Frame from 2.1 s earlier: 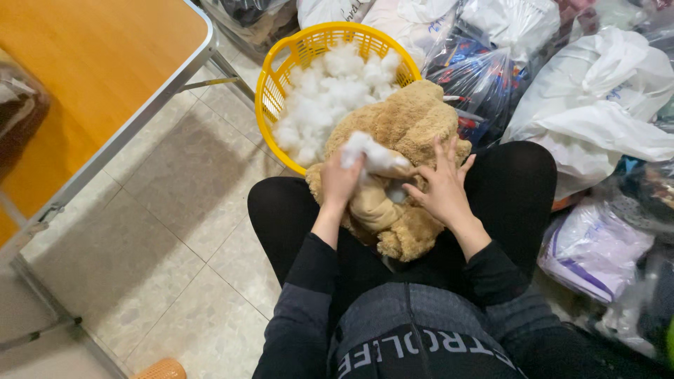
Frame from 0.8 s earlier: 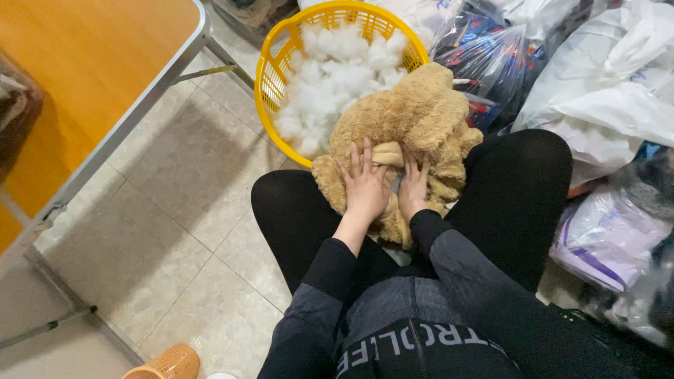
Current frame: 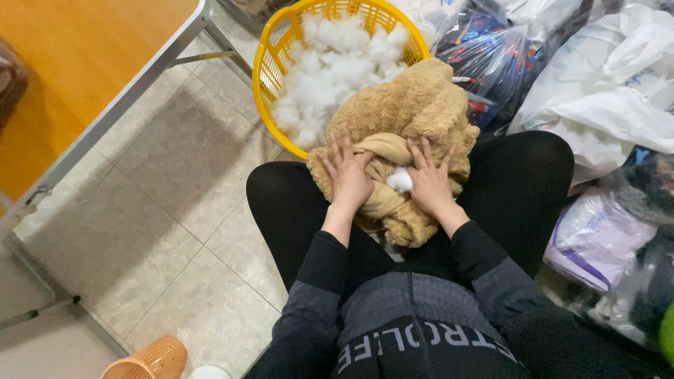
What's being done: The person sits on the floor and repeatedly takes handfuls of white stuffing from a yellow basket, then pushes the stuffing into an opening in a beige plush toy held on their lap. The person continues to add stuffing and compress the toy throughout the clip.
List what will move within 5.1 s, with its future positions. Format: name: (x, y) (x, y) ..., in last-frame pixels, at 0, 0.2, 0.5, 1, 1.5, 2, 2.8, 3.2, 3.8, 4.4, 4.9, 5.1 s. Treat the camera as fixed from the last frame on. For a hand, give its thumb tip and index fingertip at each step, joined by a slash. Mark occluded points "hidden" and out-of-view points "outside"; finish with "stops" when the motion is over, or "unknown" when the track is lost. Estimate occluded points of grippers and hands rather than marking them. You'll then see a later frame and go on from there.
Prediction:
beige plush toy: (398, 139) (396, 141) (396, 144) (402, 136) (408, 138) (413, 144) (405, 140) (407, 139) (407, 141) (400, 137) stops
left hand: (365, 175)/(376, 158) (366, 178)/(377, 160) (405, 201)/(411, 176) (395, 193)/(418, 165) (398, 182)/(407, 169) (347, 112)/(309, 100) (387, 184)/(388, 169) (399, 183)/(390, 163) (382, 185)/(383, 160) (375, 183)/(381, 162) stops
right hand: (409, 181)/(411, 176) (410, 183)/(406, 176) (412, 188)/(413, 179) (411, 192)/(411, 169) (408, 190)/(423, 144) (425, 176)/(434, 143) (413, 205)/(404, 194) (398, 210)/(404, 205) (402, 191)/(406, 185) (392, 191)/(390, 170) (399, 189)/(402, 185) (400, 198)/(408, 186)

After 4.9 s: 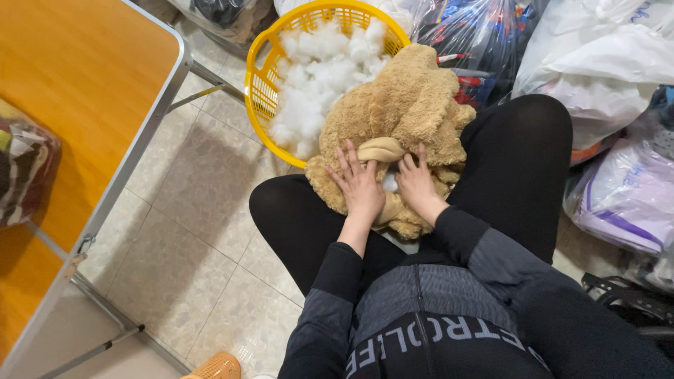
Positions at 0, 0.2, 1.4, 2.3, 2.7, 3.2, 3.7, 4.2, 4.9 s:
left hand: (374, 184)/(375, 163) (373, 183)/(374, 162) (386, 189)/(385, 178) (367, 186)/(374, 177) (377, 182)/(371, 170) (371, 188)/(379, 181) (363, 178)/(371, 173) (292, 110)/(271, 104) (384, 178)/(383, 170)
right hand: (402, 183)/(405, 178) (403, 192)/(409, 179) (393, 189)/(396, 178) (394, 196)/(393, 170) (410, 182)/(399, 166) (402, 187)/(397, 167) (398, 186)/(398, 175) (400, 184)/(400, 171) (401, 175)/(396, 169)

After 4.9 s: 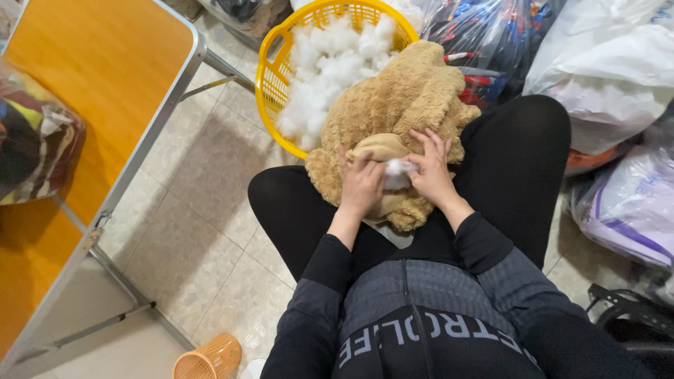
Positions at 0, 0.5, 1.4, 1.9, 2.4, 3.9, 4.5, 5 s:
white stuffing clump: (397, 172) (384, 166) (383, 164) (400, 160) (397, 156) (393, 163) (405, 142) (404, 145)
left hand: (386, 172)/(386, 164) (360, 162)/(367, 157) (334, 126)/(322, 111) (383, 165)/(396, 149) (374, 155)/(388, 145) (293, 56)/(267, 36) (366, 158)/(363, 124) (345, 157)/(356, 129)
right hand: (404, 170)/(400, 164) (393, 180)/(394, 167) (395, 173)/(404, 162) (397, 174)/(404, 154) (389, 177)/(406, 136) (400, 180)/(410, 170) (416, 158)/(422, 150) (415, 161)/(420, 151)

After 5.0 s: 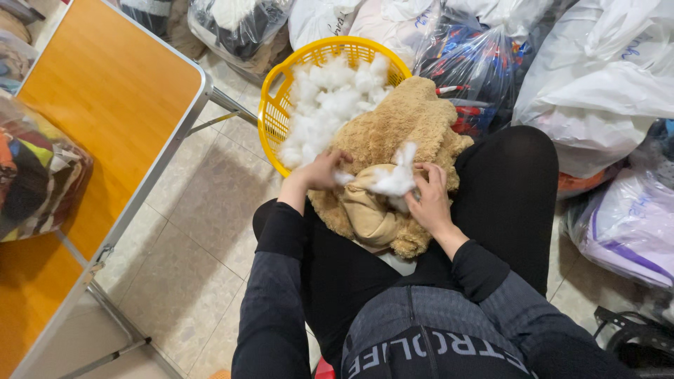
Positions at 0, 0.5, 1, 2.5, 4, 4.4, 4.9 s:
beige plush toy: (392, 156) (390, 161) (384, 162) (385, 164) (374, 177) (383, 168) (375, 171)
white stuffing clump: (395, 177) (392, 184) (393, 184) (382, 189) hidden hidden hidden
left hand: (339, 189)/(349, 162) (304, 119)/(305, 100) (300, 177)/(294, 154) (368, 194)/(371, 187) (344, 187)/(333, 176) (349, 183)/(342, 174) (375, 204)/(371, 189)
right hand: (407, 192)/(410, 182) (403, 195)/(407, 186) (403, 197)/(406, 189) (387, 208)/(392, 185) (396, 179)/(401, 175) (406, 219)/(404, 201) (409, 215)/(407, 203)

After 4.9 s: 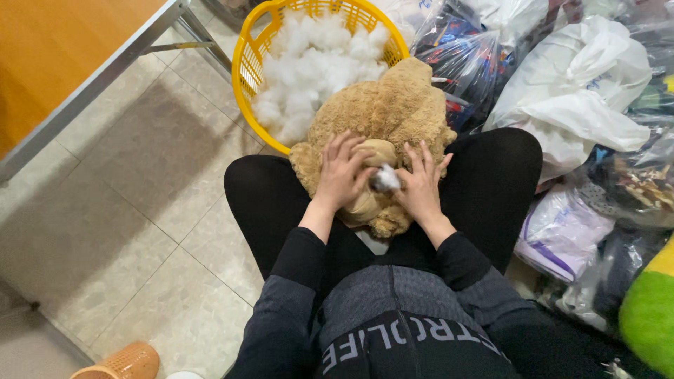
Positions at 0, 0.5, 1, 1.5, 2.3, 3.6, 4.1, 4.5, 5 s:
white stuffing clump: (386, 178) (383, 177) (381, 169) (375, 169) (360, 155) hidden hidden hidden hidden
left hand: (371, 170)/(371, 154) (372, 173)/(377, 168) (351, 165)/(360, 155) (367, 168)/(370, 157) (349, 162)/(350, 151) (358, 161)/(360, 148) (367, 169)/(375, 148) (367, 169)/(369, 144) (364, 171)/(364, 143)
right hand: (394, 188)/(395, 177) (391, 183)/(393, 178) (404, 175)/(404, 173) (382, 165)/(376, 163) (392, 170)/(388, 171) (394, 154)/(399, 152) (387, 184)/(396, 174) (394, 182)/(399, 179) (398, 191)/(400, 193)

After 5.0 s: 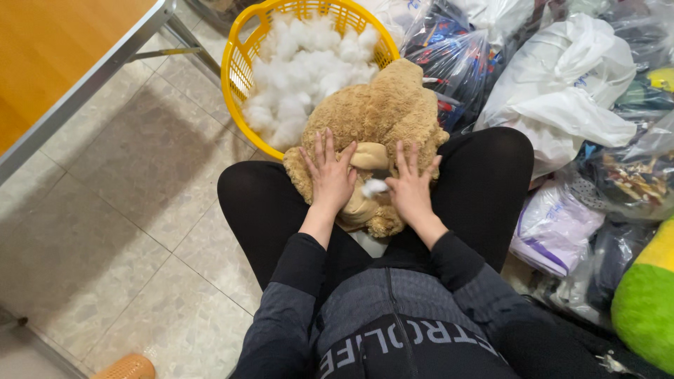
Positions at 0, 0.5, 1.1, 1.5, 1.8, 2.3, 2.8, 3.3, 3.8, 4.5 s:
white stuffing clump: (374, 187) (358, 121) hidden hidden hidden hidden hidden hidden hidden hidden
left hand: (356, 171)/(355, 144) (354, 173)/(355, 146) (350, 168)/(352, 146) (361, 171)/(364, 164) (368, 175)/(366, 163) (367, 177)/(368, 152) (368, 179)/(371, 154) (365, 178)/(363, 163) (364, 177)/(363, 152) (358, 171)/(357, 158)
right hand: (391, 190)/(393, 192) (356, 135)/(368, 127) (378, 174)/(382, 171) (382, 184)/(386, 171) (384, 181)/(389, 169) (385, 164)/(388, 148) (380, 158)/(386, 145) (380, 159)/(394, 144) (379, 151)/(381, 137) (392, 167)/(398, 164)

